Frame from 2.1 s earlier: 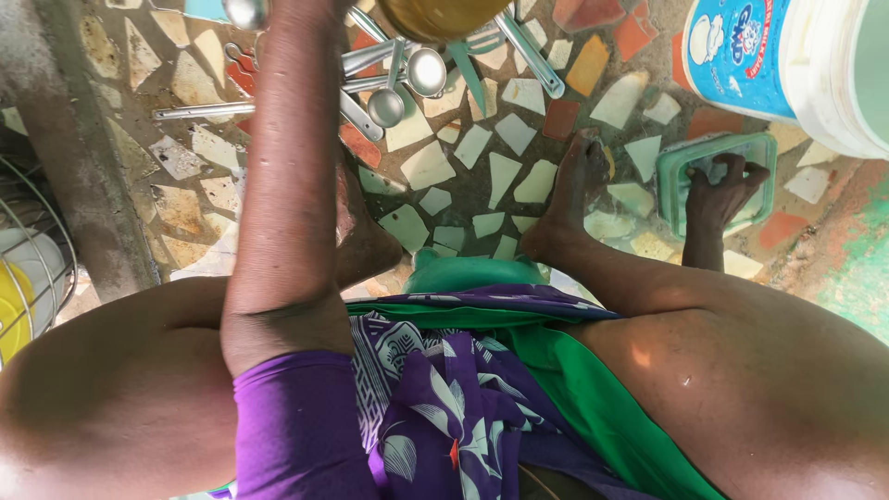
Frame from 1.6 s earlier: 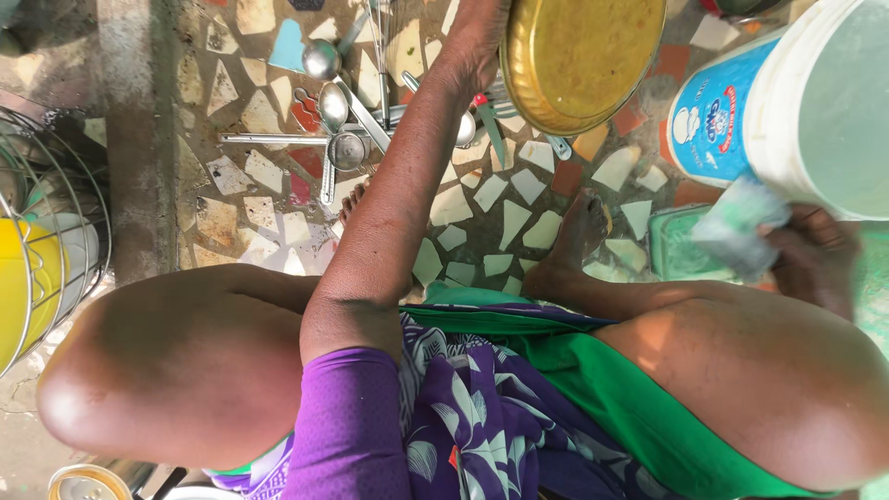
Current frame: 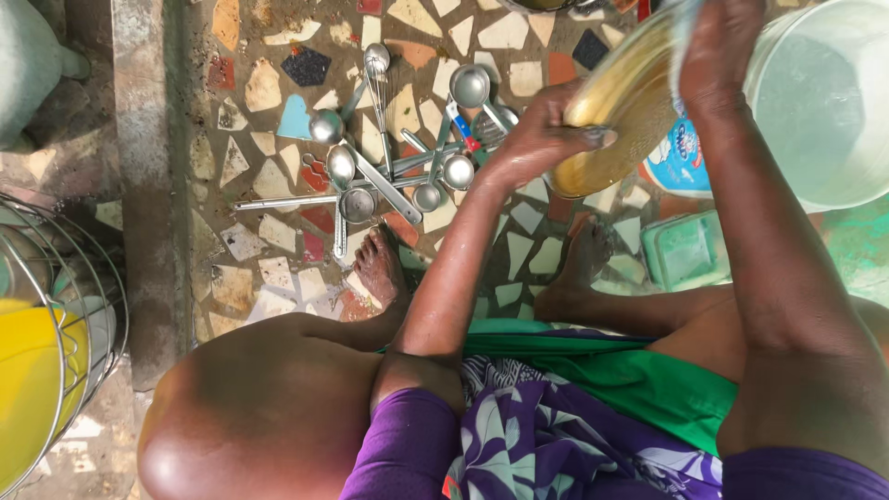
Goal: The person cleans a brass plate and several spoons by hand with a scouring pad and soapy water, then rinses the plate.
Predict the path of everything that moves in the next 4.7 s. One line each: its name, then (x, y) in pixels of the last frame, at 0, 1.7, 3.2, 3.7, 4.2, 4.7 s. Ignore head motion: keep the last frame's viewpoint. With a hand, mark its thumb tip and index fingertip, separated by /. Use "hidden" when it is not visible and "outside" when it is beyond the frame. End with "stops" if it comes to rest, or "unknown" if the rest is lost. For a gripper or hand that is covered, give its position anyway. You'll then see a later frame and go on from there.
round brass plate: (621, 108) (610, 113) (585, 86) (588, 76) (570, 82) (655, 69)
blue-grey scouring pad: (682, 49) (651, 73) (569, 97) (567, 93) (554, 98) (638, 86)
left hand: (607, 132)/(613, 82) (593, 110)/(561, 89) (539, 74)/(544, 65) (537, 73)/(541, 61) (528, 77)/(525, 64) (598, 59)/(598, 49)
right hand: (663, 29)/(644, 25) (608, 70)/(642, 27) unknown

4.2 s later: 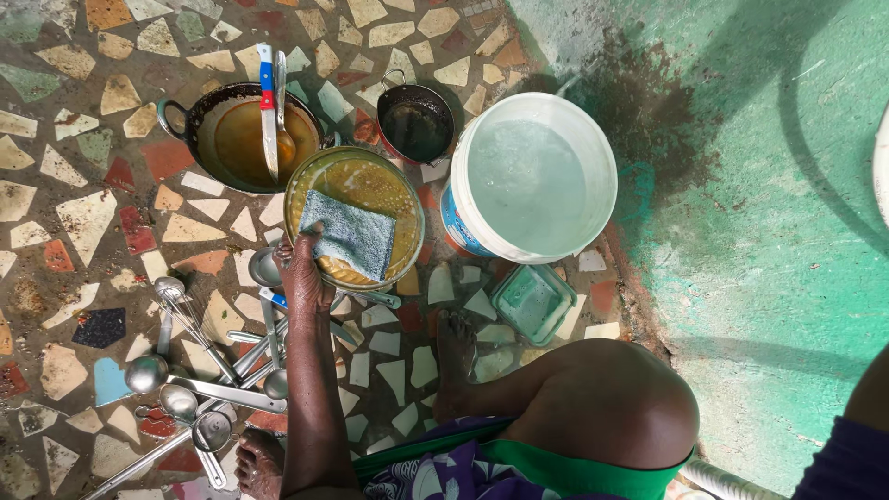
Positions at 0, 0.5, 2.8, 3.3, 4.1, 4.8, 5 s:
round brass plate: (354, 218) (405, 186) (389, 214) (361, 208) (376, 217) (374, 201) (352, 220)
blue-grey scouring pad: (349, 235) (401, 202) hidden (373, 196) (419, 182) (338, 227) (355, 192)
left hand: (316, 231)/(312, 221) (357, 200)/(361, 188) (366, 224)/(351, 220) (302, 224)/(328, 206) (309, 228)/(325, 215) (305, 218)/(317, 206) (291, 221)/(310, 206)
right hand: (632, 43)/outside (398, 156)/(405, 92) unknown

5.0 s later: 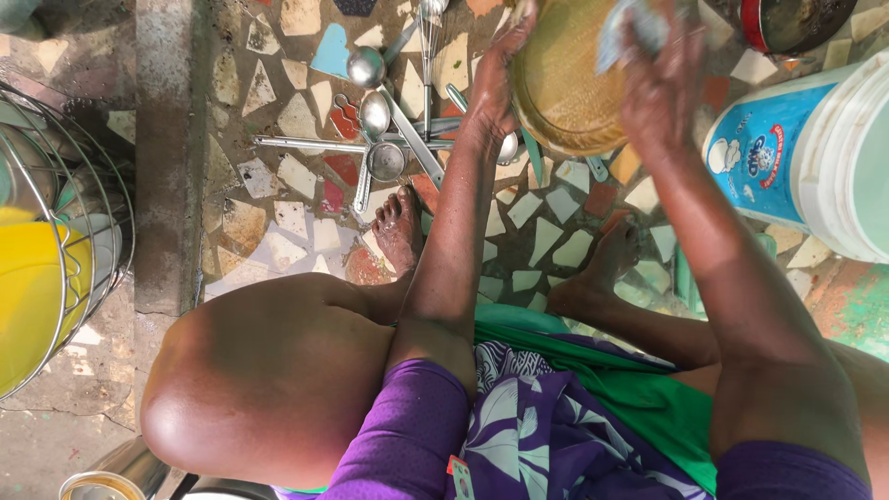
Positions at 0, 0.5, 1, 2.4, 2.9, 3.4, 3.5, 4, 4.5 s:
round brass plate: (583, 67) (577, 64) (592, 80) (595, 114) (587, 117) (600, 73) (590, 79) (599, 70) (608, 92)
blue-grey scouring pad: (629, 33) (635, 30) (636, 18) (571, 53) (600, 42) (606, 34) (607, 32) (618, 43) (628, 52)
left hand: (529, 19)/(547, 16) (530, 22)/(537, 9) (554, 46)/(558, 31) (572, 68)/(561, 48) (568, 62)/(561, 39) (543, 22)/(533, 14) (541, 21)/(537, 21) (534, 31)/(532, 24) (558, 31)/(555, 31)
right hand: (622, 61)/(597, 24) (626, 48)/(621, 13) (633, 32)/outside (636, 42)/(626, 8) (644, 26)/(646, 4) outside/(705, 12) (612, 40)/(634, 26) unknown

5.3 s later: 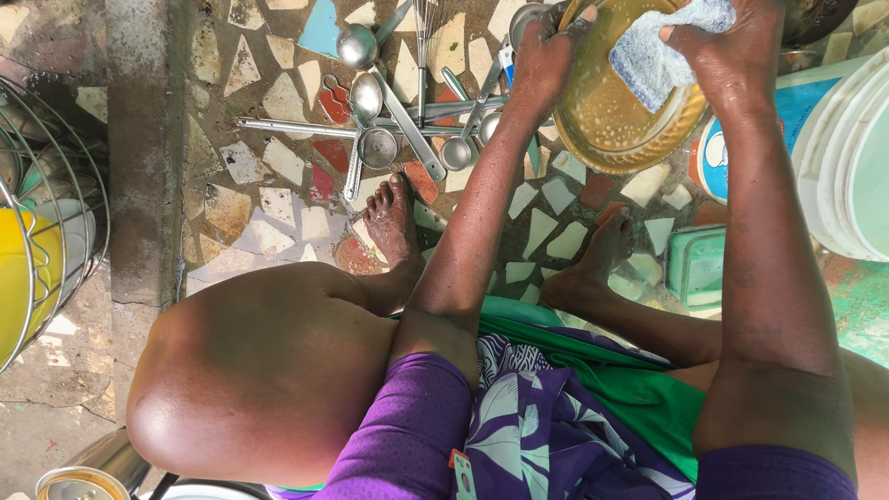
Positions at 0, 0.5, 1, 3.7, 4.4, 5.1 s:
round brass plate: (632, 83) (639, 73) (597, 46) (627, 65) (614, 71) (617, 79)
blue-grey scouring pad: (664, 50) (636, 26) (635, 20) hidden (638, 38) (654, 15)
left hand: (569, 25)/(560, 11) (574, 20)/(566, 12) outside (566, 6)/outside (557, 18)/(555, 7) (576, 6)/outside
right hand: (669, 36)/outside (615, 48)/(642, 27) (614, 54)/(609, 15) outside (645, 30)/(628, 13) (642, 22)/outside

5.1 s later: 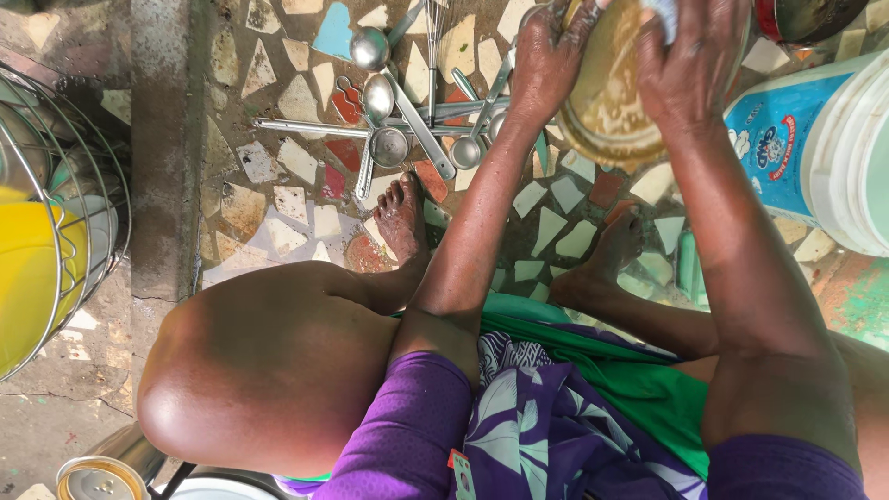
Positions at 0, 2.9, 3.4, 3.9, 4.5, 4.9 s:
round brass plate: (625, 81) (595, 88) (606, 84) (613, 75) (630, 36) (629, 43)
blue-grey scouring pad: (661, 17) (608, 13) (650, 17) (687, 21) (565, 58) (574, 26)
left hand: (585, 9)/outside (578, 49)/(579, 19) (576, 40)/(574, 14) (585, 34)/(576, 12) (544, 7)/outside (574, 12)/outside

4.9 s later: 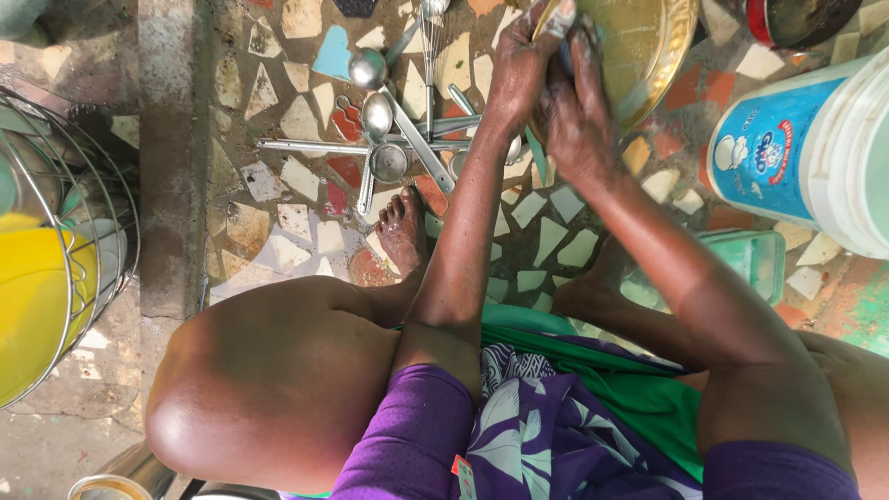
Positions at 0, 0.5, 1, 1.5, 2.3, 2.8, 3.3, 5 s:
round brass plate: (618, 49) (565, 25) (630, 53) (596, 56) (620, 63) (635, 68) (642, 73) (657, 79)
blue-grey scouring pad: (563, 35) (544, 85) (780, 9) (652, 22) (634, 35) (714, 29) (731, 27) hidden
left hand: (561, 22)/outside (479, 14)/(484, 2) (559, 36)/(561, 13) (531, 21)/(538, 7) (569, 8)/(586, 2) (635, 74)/(609, 29) (629, 88)/(615, 39) (628, 108)/(627, 76)
right hand: (553, 95)/(557, 54) (547, 109)/(549, 82) (738, 5)/outside (635, 47)/(639, 4) (623, 56)/(623, 13) (716, 6)/outside (714, 12)/outside unknown

